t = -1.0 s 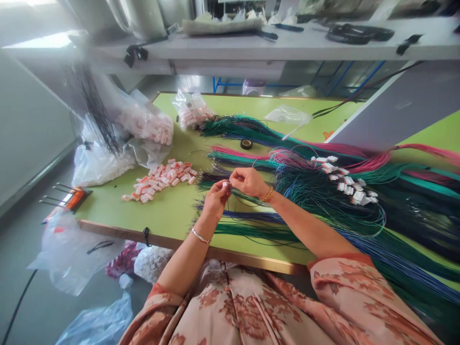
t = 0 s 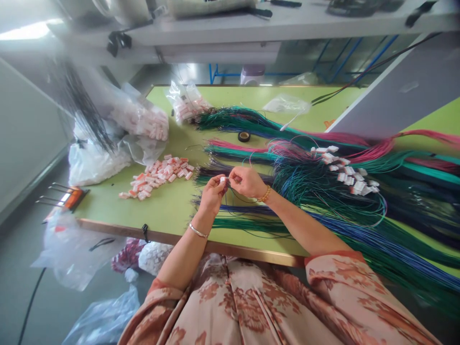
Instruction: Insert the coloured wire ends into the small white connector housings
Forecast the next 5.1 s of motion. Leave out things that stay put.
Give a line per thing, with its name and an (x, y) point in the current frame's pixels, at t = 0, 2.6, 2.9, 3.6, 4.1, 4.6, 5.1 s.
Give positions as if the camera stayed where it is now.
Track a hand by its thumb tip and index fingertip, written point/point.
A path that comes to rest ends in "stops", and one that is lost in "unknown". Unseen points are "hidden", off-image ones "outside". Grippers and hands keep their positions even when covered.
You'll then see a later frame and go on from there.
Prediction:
small white and orange connector housing: hidden (180, 177) (182, 186) (190, 210) (204, 208) (204, 209) (201, 211)
thin dark green wire: hidden hidden hidden (196, 209) (210, 210) (210, 212) (207, 213)
left hand: (228, 180)/(223, 177) (186, 177)/(186, 178) unknown
right hand: (231, 181)/(232, 182) (213, 215)/(212, 215) (208, 215)/(208, 214) (199, 214)/(200, 216) (212, 216)/(213, 217) (211, 216)/(212, 218) (209, 217)/(208, 219)

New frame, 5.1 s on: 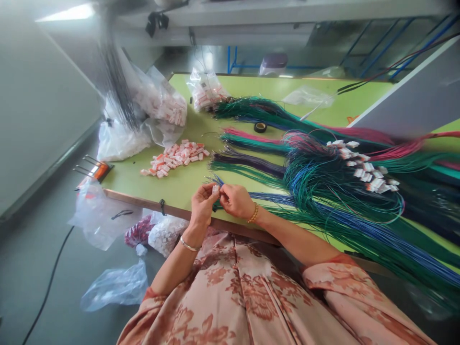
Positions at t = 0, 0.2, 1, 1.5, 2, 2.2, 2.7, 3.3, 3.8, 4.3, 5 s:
small white and orange connector housing: (216, 190) (213, 195) (215, 193) (216, 189) (219, 185) (219, 186) (219, 186) (219, 186) (216, 184) (215, 183) (219, 177)
thin blue wire: hidden (222, 189) (227, 179) (222, 183) (225, 187) (225, 188) (224, 189) (224, 188) hidden hidden hidden
thin green wire: hidden hidden hidden hidden hidden hidden hidden hidden (224, 167) (224, 153) (226, 175)
left hand: (220, 190)/(214, 186) (218, 196)/(213, 191) (219, 196)/(215, 190) (218, 190)/(216, 186) (220, 187)/(219, 182) (220, 187)/(219, 183) (221, 188)/(219, 185) (223, 186)/(218, 183) (219, 184)/(215, 181) (219, 185)/(215, 182) (221, 179)/(218, 174)
right hand: (221, 196)/(220, 198) (225, 189)/(224, 192) (227, 181)/(226, 182) (222, 184)/(224, 185) (227, 191)/(228, 191) (228, 191)/(228, 193) (227, 192)/(226, 194) (225, 192)/(225, 194) (224, 166)/(225, 168) (224, 160)/(223, 161) (228, 177)/(230, 180)

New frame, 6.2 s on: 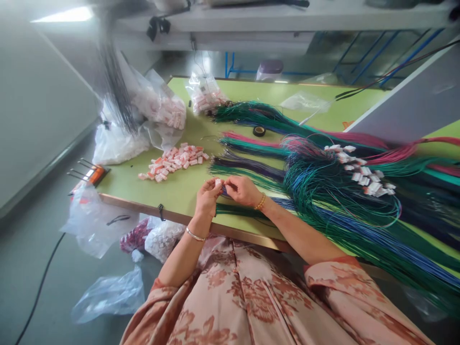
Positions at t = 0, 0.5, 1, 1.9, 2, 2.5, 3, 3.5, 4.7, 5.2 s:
thin black wire: hidden hidden (241, 159) (211, 157) (215, 161) (228, 178) (228, 181) (226, 181) hidden hidden
right hand: (226, 187)/(226, 190) (225, 185)/(226, 189) (244, 159)/(243, 160) (212, 157)/(213, 159) (216, 164)/(217, 166) (230, 180)/(232, 184) (228, 181)/(233, 186) (227, 183)/(229, 188) (245, 154)/(243, 156) (245, 155)/(243, 154)

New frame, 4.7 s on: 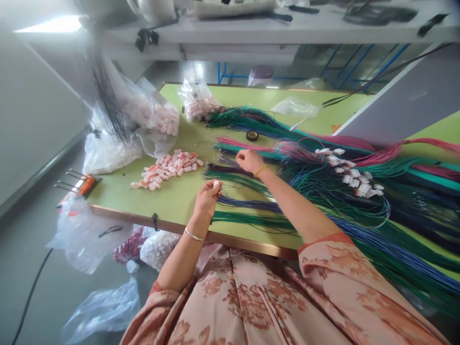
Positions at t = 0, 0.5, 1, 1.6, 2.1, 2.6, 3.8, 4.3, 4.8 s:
thin teal wire: (236, 157) (237, 153) (219, 158) (226, 180) (225, 182) (224, 184) hidden hidden hidden
right hand: (239, 160)/(237, 162) (239, 161)/(237, 159) (220, 163)/(220, 164) (227, 184)/(228, 186) (226, 185)/(227, 187) (225, 185)/(227, 188) (235, 152)/(235, 153) (239, 150)/(237, 151) (234, 144)/(236, 146)

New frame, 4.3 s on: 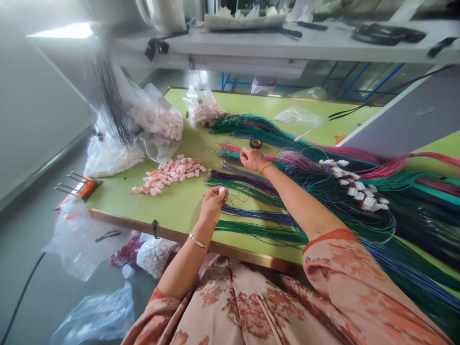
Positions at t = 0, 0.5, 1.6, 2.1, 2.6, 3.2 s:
thin pink wire: (241, 152) (239, 147) (232, 184) (231, 185) (231, 187) (232, 184)
left hand: (227, 190)/(222, 189) (227, 190)/(222, 190) (230, 186)/(225, 184) (231, 186)/(225, 184) (233, 186)/(226, 184) (235, 184)/(227, 182)
right hand: (243, 158)/(240, 158) (238, 151)/(240, 153) (233, 186)/(235, 189) stops

